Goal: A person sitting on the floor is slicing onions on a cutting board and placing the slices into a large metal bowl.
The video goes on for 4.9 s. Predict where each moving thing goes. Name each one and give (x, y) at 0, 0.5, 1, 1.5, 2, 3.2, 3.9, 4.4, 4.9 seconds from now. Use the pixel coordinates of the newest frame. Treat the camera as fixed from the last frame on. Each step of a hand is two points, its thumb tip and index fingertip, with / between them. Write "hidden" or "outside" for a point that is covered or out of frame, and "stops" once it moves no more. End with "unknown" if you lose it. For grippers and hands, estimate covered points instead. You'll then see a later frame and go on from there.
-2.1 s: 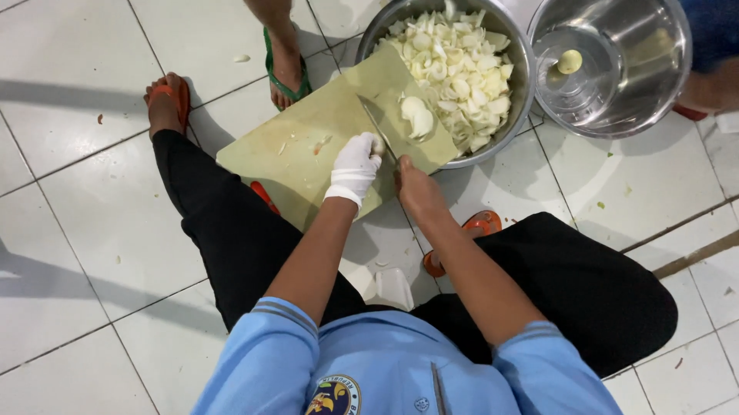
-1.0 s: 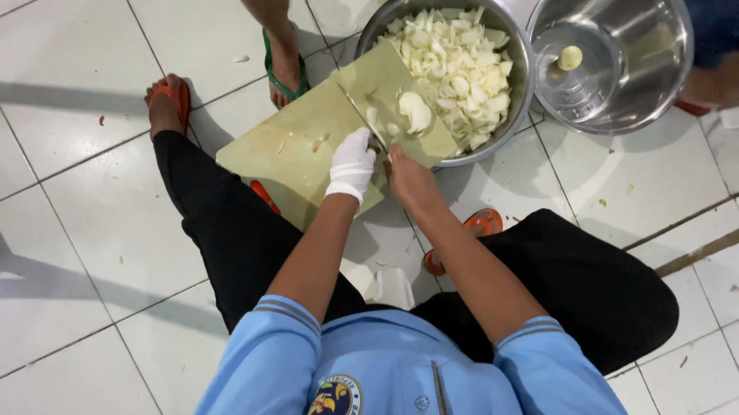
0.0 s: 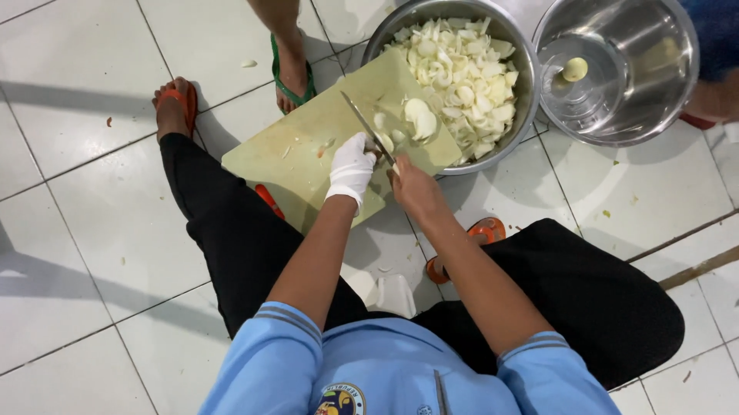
kitchen knife: (371, 131) (379, 136) (369, 127) (369, 131) (379, 125) (370, 138) (374, 167) (522, 87) (598, 105)
pale green cutting board: (339, 144) (339, 144) (339, 144) (339, 144) (339, 144) (339, 144) (341, 149) (346, 150) (324, 167)
onion half: (374, 144) (376, 144) (375, 142) (370, 144) (372, 143) (366, 142) (394, 138) hidden hidden
left hand: (375, 154)/(371, 152) (374, 151)/(370, 148) (376, 150)/(370, 146) (373, 152)/(368, 147) (371, 147)/(363, 146) (374, 152)/(369, 150) (364, 207)/(338, 169) (371, 209)/(349, 166) (427, 166)/(419, 128)
right hand: (396, 164)/(403, 153) (400, 152)/(404, 154) (396, 148)/(404, 159) (397, 162)/(399, 166) (401, 166)/(404, 161) (392, 150)/(395, 165) (398, 194)/(397, 182) (547, 107)/(550, 96) (616, 122)/(622, 118)

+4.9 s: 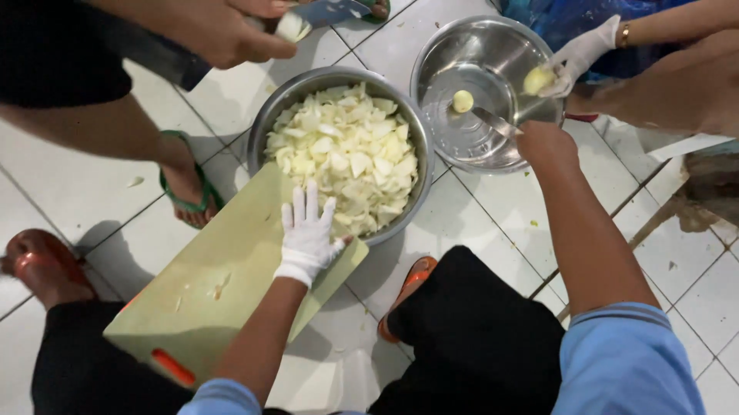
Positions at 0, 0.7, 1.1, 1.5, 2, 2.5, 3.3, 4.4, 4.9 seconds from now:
kitchen knife: (499, 124) (488, 91) (492, 109) (490, 120) (516, 125) (510, 107) (461, 156) (371, 175) (300, 304)
pale green cutting board: (237, 282) (238, 268) (242, 258) (241, 266) (238, 275) (241, 262) (201, 326) (244, 273) (244, 273)
whole peeled onion: (538, 81) (538, 81) (538, 81) (538, 81) (538, 81) (478, 111) (385, 145) (220, 275) (209, 278)
left hand: (349, 239)/(330, 201) (352, 244)/(333, 210) (350, 238)/(331, 199) (351, 238)/(332, 196) (345, 240)/(328, 199) (347, 240)/(329, 199) (316, 259)/(268, 220) (225, 265)/(209, 265) (196, 266)/(189, 272)
right hand: (520, 139)/(526, 132) (508, 92)/(520, 95) (515, 108)/(522, 106) (513, 119)/(519, 126) (548, 133)/(551, 148) (542, 111)/(551, 116) (501, 170)/(503, 157) (387, 201)/(395, 185) (341, 322)/(337, 299)

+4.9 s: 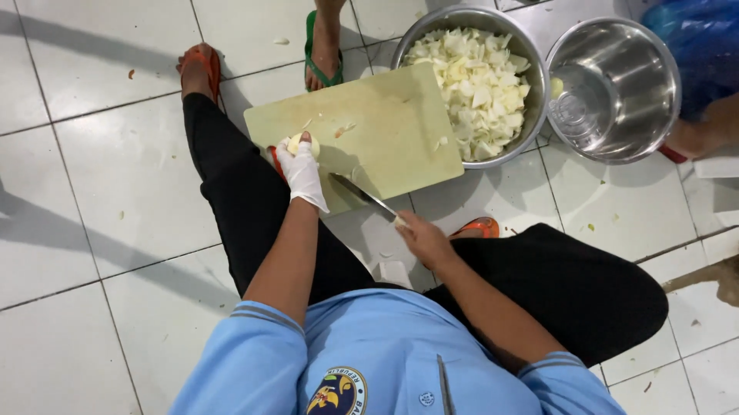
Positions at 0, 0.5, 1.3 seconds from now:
kitchen knife: (369, 199) (437, 153) (439, 123)
whole peeled onion: (303, 146) (352, 133) (354, 156)
left hand: (305, 128)/(289, 134) (359, 124)/(355, 125) (359, 150)/(358, 146)
right hand: (399, 227)/(399, 211) (450, 187)/(456, 174) (446, 159)/(451, 152)

